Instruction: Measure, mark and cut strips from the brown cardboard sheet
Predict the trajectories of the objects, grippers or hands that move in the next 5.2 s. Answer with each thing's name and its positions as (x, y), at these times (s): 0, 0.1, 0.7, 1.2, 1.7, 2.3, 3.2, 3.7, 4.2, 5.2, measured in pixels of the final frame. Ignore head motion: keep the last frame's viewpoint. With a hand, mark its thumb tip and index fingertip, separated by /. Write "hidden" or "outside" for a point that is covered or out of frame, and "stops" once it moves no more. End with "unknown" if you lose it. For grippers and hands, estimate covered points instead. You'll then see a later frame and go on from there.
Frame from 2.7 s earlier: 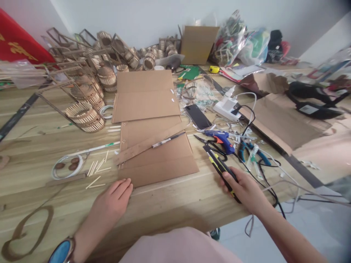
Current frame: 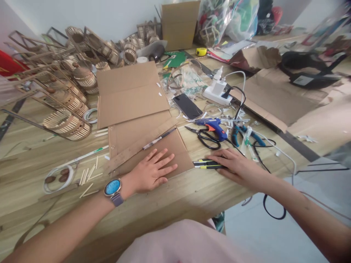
yellow and black utility knife: (217, 164) (218, 167) (217, 173) (219, 177) (217, 174) (217, 178) (219, 178) (218, 177) (216, 178) (215, 182)
right hand: (218, 167)/(205, 159) (218, 169)/(205, 160) (218, 176)/(206, 164) (219, 181)/(206, 167) (217, 178)/(207, 164) (216, 181)/(207, 167) (217, 180)/(209, 165) (214, 178)/(207, 165) (217, 182)/(206, 168) (210, 184)/(209, 169)

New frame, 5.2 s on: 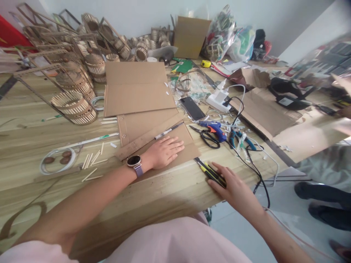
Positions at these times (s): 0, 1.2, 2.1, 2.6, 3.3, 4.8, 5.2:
yellow and black utility knife: (214, 175) (222, 179) (227, 177) (229, 175) (220, 171) (213, 175) (211, 175)
left hand: (177, 155)/(183, 147) (173, 153)/(178, 149) (167, 170)/(175, 160) (168, 170)/(175, 162) (169, 173)/(177, 165) (166, 165)/(177, 165) (163, 161)/(177, 160)
right hand: (211, 176)/(209, 164) (213, 169)/(223, 184) (219, 168)/(231, 180) (220, 164)/(224, 173) (215, 171)/(208, 160) (211, 177)/(206, 165) (210, 178)/(206, 166)

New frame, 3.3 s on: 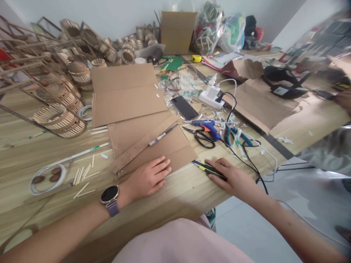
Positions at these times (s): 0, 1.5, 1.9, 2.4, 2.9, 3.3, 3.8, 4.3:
yellow and black utility knife: (216, 172) (209, 177) (207, 178) (203, 179) (200, 181) (203, 176) (199, 178) (195, 183)
left hand: (164, 180)/(171, 171) (160, 172)/(171, 171) (157, 168)/(172, 165) (157, 168)/(172, 165) (157, 167)/(172, 164) (160, 164)/(173, 162) (157, 163)/(172, 162) (156, 163)/(172, 162)
right hand: (210, 173)/(204, 161) (207, 180)/(202, 167) (206, 182)/(201, 168) (201, 183)/(196, 169) (196, 183)/(192, 170) (199, 176)/(191, 163) (197, 181)/(191, 167) (192, 186)/(186, 172)

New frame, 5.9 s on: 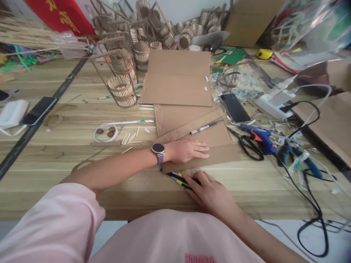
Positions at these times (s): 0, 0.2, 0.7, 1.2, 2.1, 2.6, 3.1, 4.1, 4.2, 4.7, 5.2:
yellow and black utility knife: (189, 186) (185, 186) (208, 192) (215, 193) stops
wide cardboard template strip: (188, 128) (188, 128) (188, 128) (188, 128) (188, 128) (182, 120) (182, 125) (190, 147) stops
thin cut cardboard strip: hidden hidden hidden (191, 179) (185, 99) (184, 110) stops
brown cardboard sheet: (195, 135) (195, 135) (195, 135) (194, 133) (190, 132) (188, 133) (183, 126) stops
left hand: (193, 154)/(207, 157) (192, 153)/(207, 157) (192, 167)/(199, 158) (188, 160)/(191, 159) (187, 167)/(184, 158) (162, 130)/(162, 135) (156, 133)/(154, 140) (163, 150)/(167, 146) (164, 150)/(168, 146) (162, 154)/(166, 149) (155, 154)/(163, 150)
right hand: (188, 185)/(183, 174) (188, 189)/(181, 178) (211, 201)/(204, 182) (219, 171)/(213, 171) (206, 116)/(200, 112) (209, 167)/(202, 149) (203, 157)/(197, 145) (216, 150)/(212, 142) (216, 150)/(212, 142) (216, 150)/(212, 142) (220, 150)/(212, 142)

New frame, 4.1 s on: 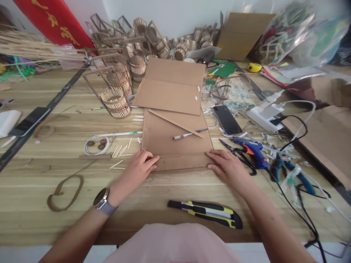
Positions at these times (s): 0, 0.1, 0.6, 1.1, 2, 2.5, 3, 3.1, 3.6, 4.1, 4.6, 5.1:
black and clear pen: (190, 134) (190, 134) (190, 134) (190, 134) (190, 134) (190, 134) (190, 134) (190, 134) (190, 134) (190, 134) (187, 132) (239, 159)
left hand: (155, 163)/(159, 159) (155, 163)/(159, 158) (153, 168)/(157, 162) (147, 168)/(155, 164) (141, 167)/(151, 165) (142, 166)/(152, 164) (141, 167)/(153, 164) (142, 166)/(153, 166) (156, 162)/(174, 163) (170, 156)/(191, 160) stops
right hand: (208, 163)/(205, 154) (209, 163)/(205, 155) (209, 163)/(205, 154) (212, 164)/(205, 155) (221, 165)/(209, 156) (222, 164)/(208, 155) (222, 165)/(208, 156) (223, 165)/(208, 156) (225, 165)/(209, 155) (217, 158)/(208, 154) (192, 132)/(190, 132) (247, 153)/(241, 151)

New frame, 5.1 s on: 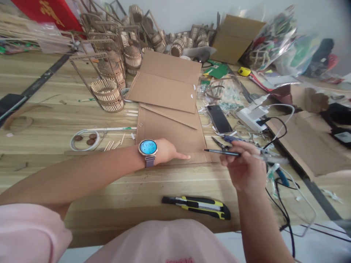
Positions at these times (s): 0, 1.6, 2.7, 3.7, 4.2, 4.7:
black and clear pen: (239, 154) (244, 177) (156, 179) (232, 172) (235, 171) (218, 164)
left hand: (166, 154)/(188, 158) (165, 153)/(188, 158) (185, 159)/(176, 157) (153, 156)/(186, 159) stops
right hand: (240, 149)/(234, 148) (220, 167)/(221, 170) (144, 176)/(139, 175) (213, 167)/(212, 169) (227, 162)/(219, 158) (214, 161)/(205, 160)

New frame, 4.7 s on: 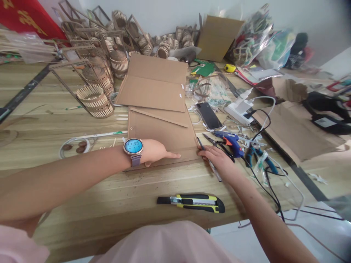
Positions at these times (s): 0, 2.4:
black and clear pen: (209, 159) (249, 161)
left hand: (144, 158)/(178, 157) (158, 158)/(182, 156)
right hand: (205, 157)/(197, 157) (229, 155)/(224, 158)

